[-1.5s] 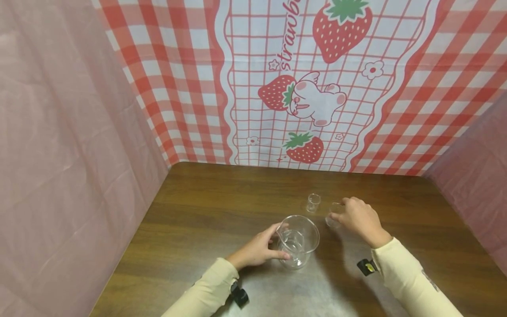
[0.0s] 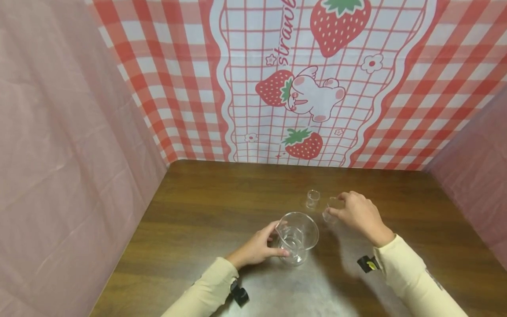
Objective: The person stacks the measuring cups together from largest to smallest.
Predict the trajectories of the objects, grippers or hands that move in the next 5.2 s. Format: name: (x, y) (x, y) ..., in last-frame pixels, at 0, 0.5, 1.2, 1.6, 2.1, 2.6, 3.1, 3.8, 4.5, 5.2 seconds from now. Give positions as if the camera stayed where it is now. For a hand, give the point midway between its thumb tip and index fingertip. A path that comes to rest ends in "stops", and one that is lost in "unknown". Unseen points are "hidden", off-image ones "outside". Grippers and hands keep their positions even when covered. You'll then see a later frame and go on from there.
medium clear measuring cup: (331, 210) (330, 206) (329, 201) (325, 202) (319, 205) (313, 209) (307, 215) (302, 224) (299, 232) (295, 238)
right hand: (336, 204) (334, 201) (333, 196) (328, 197) (323, 201) (315, 206) (308, 212) (302, 222) (298, 226) (295, 231)

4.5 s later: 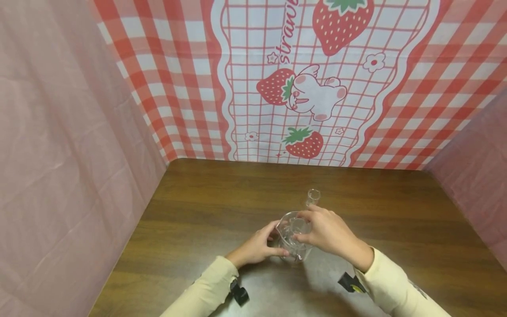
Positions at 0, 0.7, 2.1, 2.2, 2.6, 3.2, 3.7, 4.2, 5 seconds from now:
medium clear measuring cup: (299, 232) (296, 238) (293, 242) stops
right hand: (299, 226) (296, 231) (292, 237) (293, 238) (290, 237) (289, 233) (292, 226) (294, 219) (296, 215)

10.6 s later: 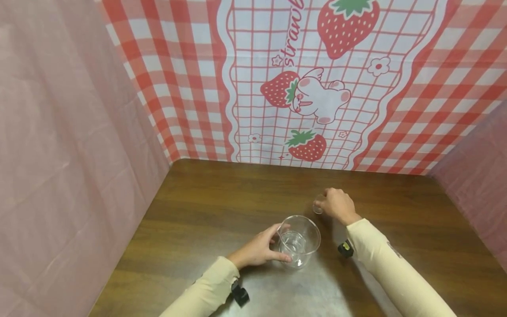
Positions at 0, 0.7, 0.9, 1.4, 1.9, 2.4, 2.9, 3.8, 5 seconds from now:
small clear measuring cup: (319, 203) (319, 200) (319, 199) (318, 197) (318, 195) (317, 193) (315, 193) (310, 196) (301, 213)
right hand: (323, 200) (323, 194) (322, 194) (321, 193) (320, 191) (319, 189) (319, 188) (313, 194) (301, 211)

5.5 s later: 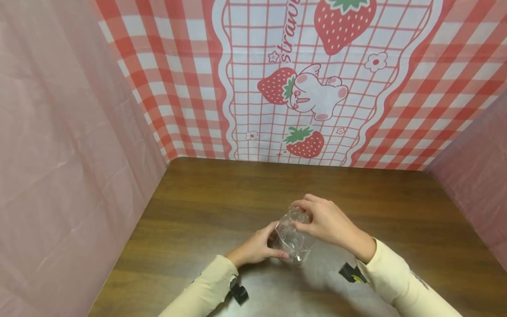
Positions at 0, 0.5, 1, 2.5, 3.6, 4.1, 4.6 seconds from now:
small clear measuring cup: (296, 218) (296, 224) (295, 232) (292, 240) (291, 240) stops
right hand: (296, 216) (295, 220) (293, 228) (295, 240) (298, 239) (294, 238) (289, 234)

